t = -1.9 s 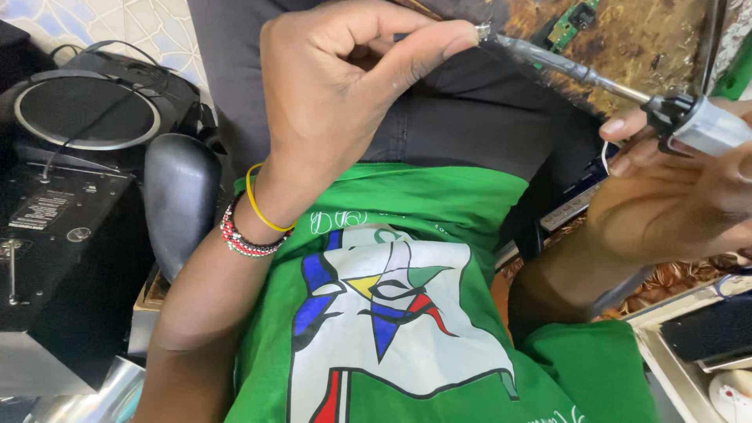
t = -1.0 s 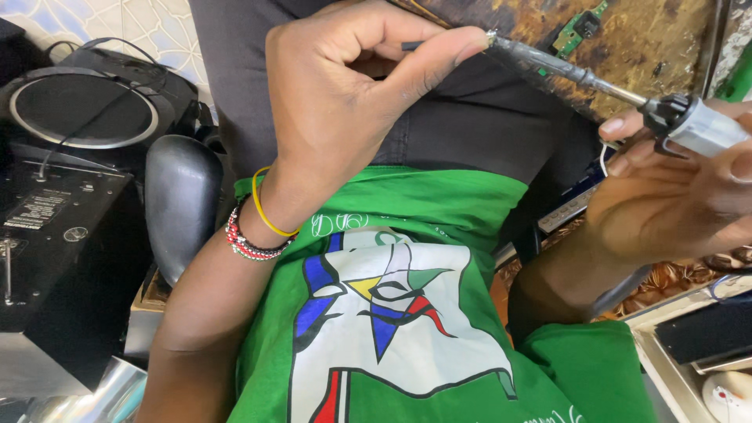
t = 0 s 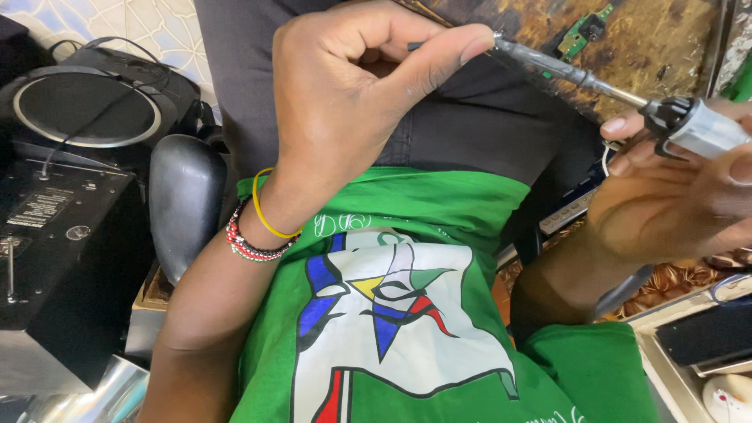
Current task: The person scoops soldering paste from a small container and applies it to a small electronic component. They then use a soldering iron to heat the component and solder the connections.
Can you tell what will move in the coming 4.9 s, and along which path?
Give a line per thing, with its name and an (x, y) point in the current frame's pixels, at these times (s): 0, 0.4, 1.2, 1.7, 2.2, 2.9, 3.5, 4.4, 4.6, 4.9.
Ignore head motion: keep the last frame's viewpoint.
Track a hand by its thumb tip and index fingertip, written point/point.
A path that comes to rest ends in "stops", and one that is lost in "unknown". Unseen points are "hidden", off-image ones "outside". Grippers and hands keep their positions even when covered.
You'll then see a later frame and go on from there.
soldering iron: (687, 125) (689, 124) (703, 125) (693, 125) (692, 125) (692, 124) (700, 130) (741, 218) (717, 184) outside
small black plug with metal USB connector: (489, 39) (489, 39) (492, 38) (488, 41) (486, 42) (487, 44) (487, 44) (519, 173) (514, 161) (468, 75)
left hand: (480, 37)/(460, 60) (481, 34)/(460, 60) (480, 36)/(464, 56) (478, 39)/(459, 53) (478, 40)/(459, 55) (477, 41)/(457, 60) (477, 41)/(458, 57) (499, 174)/(484, 174) (489, 162)/(484, 155) (457, 101)/(455, 63)
right hand: (742, 170)/(694, 128) (744, 167)/(684, 151) (748, 189)/(695, 159) (739, 171)/(700, 160) (741, 174)/(692, 155) (743, 163)/(702, 155) (748, 186)/(680, 160) (738, 289)/outside (715, 206)/(654, 176) (620, 129)/(617, 122)

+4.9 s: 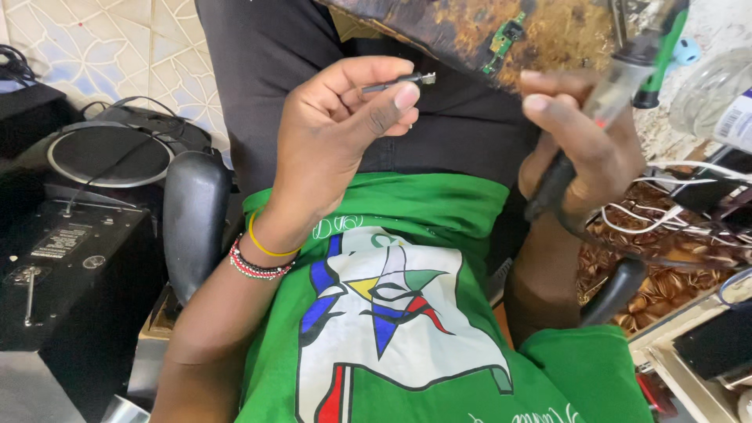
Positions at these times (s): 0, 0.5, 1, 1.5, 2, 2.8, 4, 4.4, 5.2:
soldering iron: (629, 71) (579, 21) (579, 30) (582, 33) (581, 32) (578, 38) (574, 168) (397, 128) (368, 121)
small black plug with metal USB connector: (416, 79) (437, 92) (463, 72) (458, 69) (458, 67) (459, 63) (454, 70) (446, 63) hidden
small green circuit board: (503, 42) (487, 55) (480, 54) (479, 56) (478, 55) (478, 57) (465, 62) stops
left hand: (409, 97)/(407, 72) (432, 115)/(439, 89) (461, 95)/(454, 100) (458, 91)/(451, 95) (458, 86)/(455, 94) (457, 75)/(427, 129) (450, 83)/(440, 143) (446, 76)/(422, 129) (439, 108)/(398, 121)
right hand: (540, 109)/(535, 103) (499, 61)/(504, 60) (482, 73)/(507, 68) (481, 72)/(506, 69) (482, 71)/(508, 67) (482, 74)/(509, 69) (600, 185)/(550, 179) (409, 176)/(400, 140) (375, 171)/(370, 133)

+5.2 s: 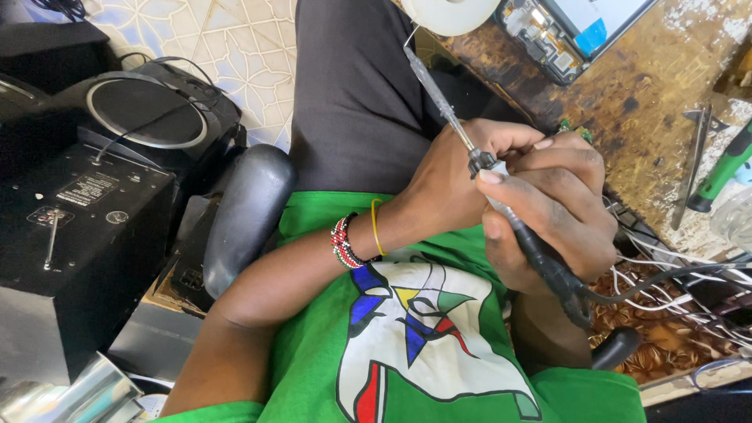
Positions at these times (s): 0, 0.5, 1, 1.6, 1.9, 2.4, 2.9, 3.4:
soldering iron: (491, 174) (495, 177) (706, 252) (683, 224) (681, 224) (681, 225) (684, 227) (677, 225)
left hand: (537, 168)/(496, 171) (551, 157)/(500, 173) (551, 148)/(533, 190) (549, 145)/(510, 190) (547, 144)/(507, 187) (547, 145)/(504, 188) (548, 144)/(507, 189) (546, 144)/(499, 184)
right hand: (492, 222)/(483, 182) (499, 224)/(492, 187) outside/(739, 265) outside/(715, 230) outside/(718, 227) outside/(710, 229) outside/(715, 237) outside/(710, 230)

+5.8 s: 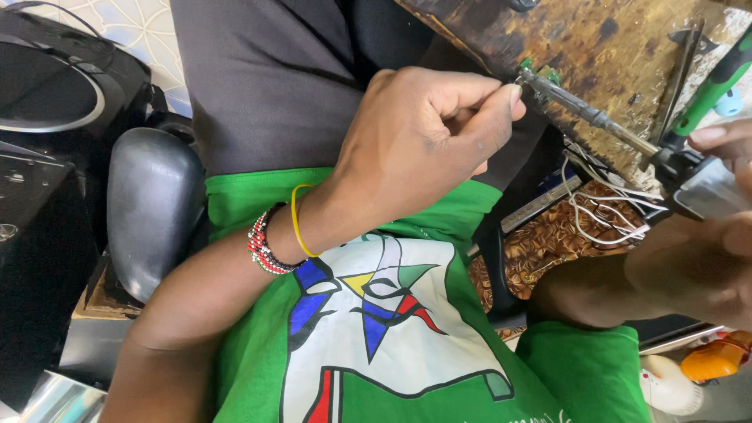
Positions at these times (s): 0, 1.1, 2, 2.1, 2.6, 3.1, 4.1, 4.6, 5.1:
soldering iron: (693, 180) (741, 186) (699, 227) (701, 217) (637, 93) (708, 238) (432, 165) (431, 161) (677, 233)
left hand: (508, 94)/(459, 157) (508, 98)/(472, 153) (515, 93)/(519, 121) (518, 91)/(511, 132) (515, 92)/(455, 137) (518, 95)/(449, 138) (516, 109)/(452, 136) (518, 111)/(456, 142) (515, 96)/(445, 133)
right hand: (751, 232)/(725, 184) outside/(743, 204) (733, 235)/(661, 224) (717, 251)/(687, 226) (537, 112)/(569, 124) outside/(676, 216) (437, 219)/(429, 189) (438, 216)/(429, 185) (708, 301)/(718, 239)

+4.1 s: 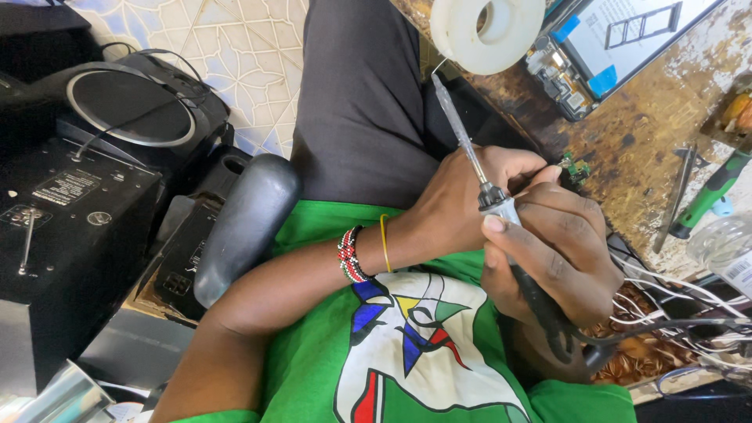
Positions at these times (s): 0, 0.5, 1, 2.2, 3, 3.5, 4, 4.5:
soldering iron: (497, 207) (497, 205) (670, 289) (645, 274) (645, 275) (635, 274) (675, 281) (664, 273)
right hand: (495, 245)/(493, 222) (495, 243)/(495, 219) (691, 338)/(702, 300) (676, 320)/(678, 284) (672, 322)/(675, 286) (661, 320)/(668, 290) (705, 328)/(722, 297) (698, 316)/(711, 282)

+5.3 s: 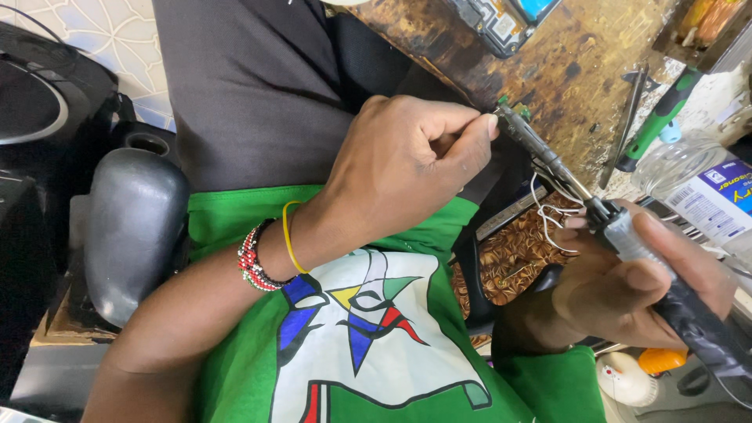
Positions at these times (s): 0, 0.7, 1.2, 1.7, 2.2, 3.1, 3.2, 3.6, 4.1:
soldering iron: (615, 226) (643, 234) (619, 226) (611, 223) (644, 244) (409, 197) (410, 197) (415, 200) (614, 253)
left hand: (486, 122)/(426, 155) (486, 121)/(427, 153) (487, 121)/(428, 156) (487, 121)/(428, 156) (488, 123)/(429, 157) (451, 179)/(426, 165) (451, 183)/(427, 163) (452, 180)/(429, 167) (494, 130)/(458, 160)
right hand: (651, 276)/(660, 226) (677, 287)/(692, 254) (662, 275)/(677, 244) (654, 276)/(672, 237) (678, 305)/(690, 261) (412, 257)/(425, 232) (412, 256)/(425, 231) (414, 258)/(429, 235) (656, 301)/(646, 258)

